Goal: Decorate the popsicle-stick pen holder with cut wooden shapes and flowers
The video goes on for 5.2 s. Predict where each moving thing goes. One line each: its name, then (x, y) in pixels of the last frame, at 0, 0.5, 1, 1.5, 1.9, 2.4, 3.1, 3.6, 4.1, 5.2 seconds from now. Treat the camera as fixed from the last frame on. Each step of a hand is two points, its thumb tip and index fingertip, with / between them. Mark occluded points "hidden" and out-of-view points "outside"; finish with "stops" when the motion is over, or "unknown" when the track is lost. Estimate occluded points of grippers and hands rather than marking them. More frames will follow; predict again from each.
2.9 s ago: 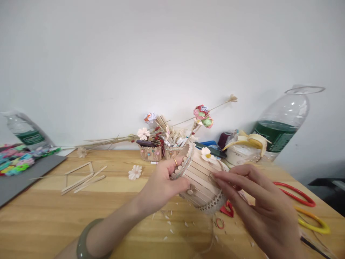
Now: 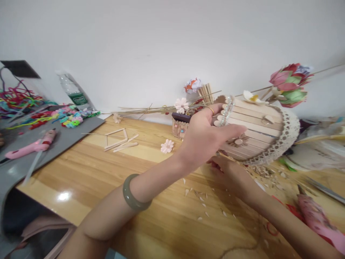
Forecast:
popsicle-stick pen holder with lace trim: (254, 131) (255, 132) (257, 130) (302, 162) (314, 174) (316, 175) (316, 174) (324, 177) (331, 179) outside
small cut wooden petal piece: hidden hidden hidden outside outside (344, 178) (343, 176) outside outside outside
left hand: (250, 125)/(246, 112) (249, 127)/(245, 116) (253, 128)/(250, 112) (303, 167)/(290, 139) (321, 185)/(310, 153) (328, 185)/(309, 152) (332, 186)/(309, 150) (333, 187)/(314, 148) (339, 191)/(320, 152) outside/(341, 160)
right hand: (213, 167)/(207, 167) (189, 181)/(185, 181) (198, 188)/(192, 192) outside outside outside outside outside outside outside

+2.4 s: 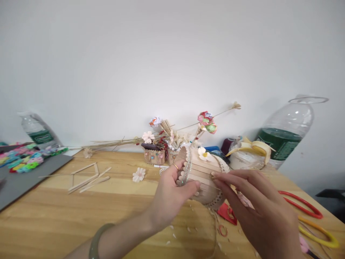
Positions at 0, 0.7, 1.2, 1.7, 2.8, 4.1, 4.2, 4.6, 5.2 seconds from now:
popsicle-stick pen holder with lace trim: (203, 176) (202, 176) (203, 176) (205, 177) (206, 180) (206, 191) stops
small cut wooden petal piece: (213, 175) (212, 174) (215, 178) (217, 180) (217, 181) (211, 199) stops
left hand: (204, 181)/(201, 164) (204, 180)/(201, 163) (204, 181)/(201, 162) (205, 182)/(203, 163) (208, 187)/(205, 166) (214, 197)/(212, 182) (213, 197)/(212, 183) (213, 197)/(213, 190) (214, 200)/(216, 182)
right hand: (222, 180)/(216, 179) (222, 184)/(216, 179) (223, 187)/(218, 185) (225, 185)/(224, 185) (232, 190)/(221, 184) (214, 200)/(212, 169) (215, 201)/(213, 169) (216, 201)/(215, 172) (218, 198)/(213, 172)

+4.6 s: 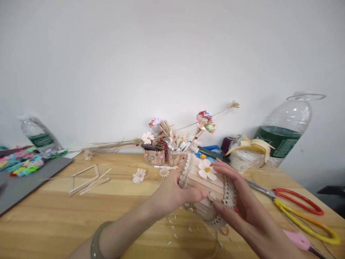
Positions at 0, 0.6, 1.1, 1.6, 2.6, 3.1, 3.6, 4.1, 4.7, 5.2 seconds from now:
popsicle-stick pen holder with lace trim: (206, 190) (206, 191) (206, 190) (205, 190) (204, 189) (202, 188) (201, 187) (201, 186) stops
left hand: (212, 196)/(212, 188) (213, 199)/(216, 181) (212, 198)/(216, 181) (212, 198)/(215, 184) (206, 192)/(215, 178) (204, 188)/(214, 185) (202, 189)/(212, 172) (203, 189)/(214, 171) (203, 193)/(212, 175) (203, 192)/(208, 188)
right hand: (216, 200)/(215, 171) (218, 197)/(212, 171) (214, 195)/(211, 173) (216, 197)/(210, 174) (213, 190)/(210, 175) (219, 195)/(210, 175) (212, 188)/(209, 174) stops

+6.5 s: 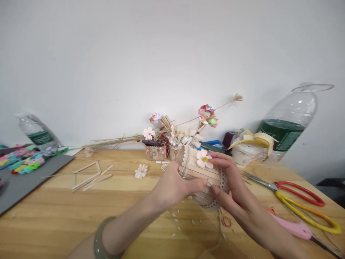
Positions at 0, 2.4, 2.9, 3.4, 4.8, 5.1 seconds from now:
popsicle-stick pen holder with lace trim: (203, 178) (200, 176) (199, 177) (198, 179) (195, 179) (195, 180)
small cut wooden petal piece: (210, 183) (209, 180) (208, 180) (203, 187) stops
right hand: (212, 182)/(208, 165) (207, 178)/(206, 161) (212, 180)/(206, 161) (210, 177)/(209, 171) (213, 181)/(207, 169) (204, 186)/(206, 169)

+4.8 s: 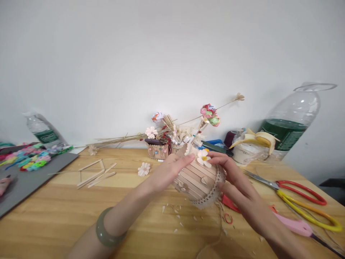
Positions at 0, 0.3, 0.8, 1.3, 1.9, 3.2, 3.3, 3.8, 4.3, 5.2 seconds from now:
popsicle-stick pen holder with lace trim: (198, 176) (197, 177) (196, 173) (195, 176) hidden (190, 179) stops
left hand: (196, 153)/(202, 168) (197, 153)/(204, 160) (196, 153)/(198, 169) (192, 151)/(192, 169) unknown
right hand: (215, 178)/(209, 167) (206, 183)/(208, 167) (208, 177)/(207, 166) (230, 163)/(222, 162) (209, 183)/(205, 181) (207, 184)/(207, 186) (208, 185)/(208, 189) (234, 187)/(235, 199) (210, 194)/(207, 190) unknown

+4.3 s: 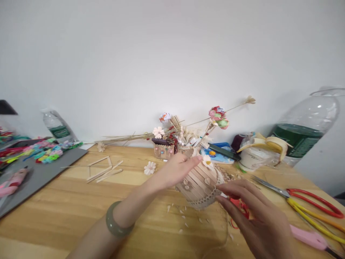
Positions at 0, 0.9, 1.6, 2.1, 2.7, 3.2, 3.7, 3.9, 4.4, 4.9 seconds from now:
popsicle-stick pen holder with lace trim: (199, 180) (201, 181) (203, 178) (201, 182) (199, 171) (195, 169) (191, 169) (191, 167) (189, 154) (173, 134)
left hand: (203, 156)/(199, 173) (204, 156)/(196, 177) (192, 146)/(194, 157) (197, 151)/(205, 172) (191, 160)/(191, 162) (189, 161)/(188, 162) (192, 162)/(189, 165) (190, 160)/(187, 164) (184, 145)/(182, 148) (162, 124)/(163, 129)

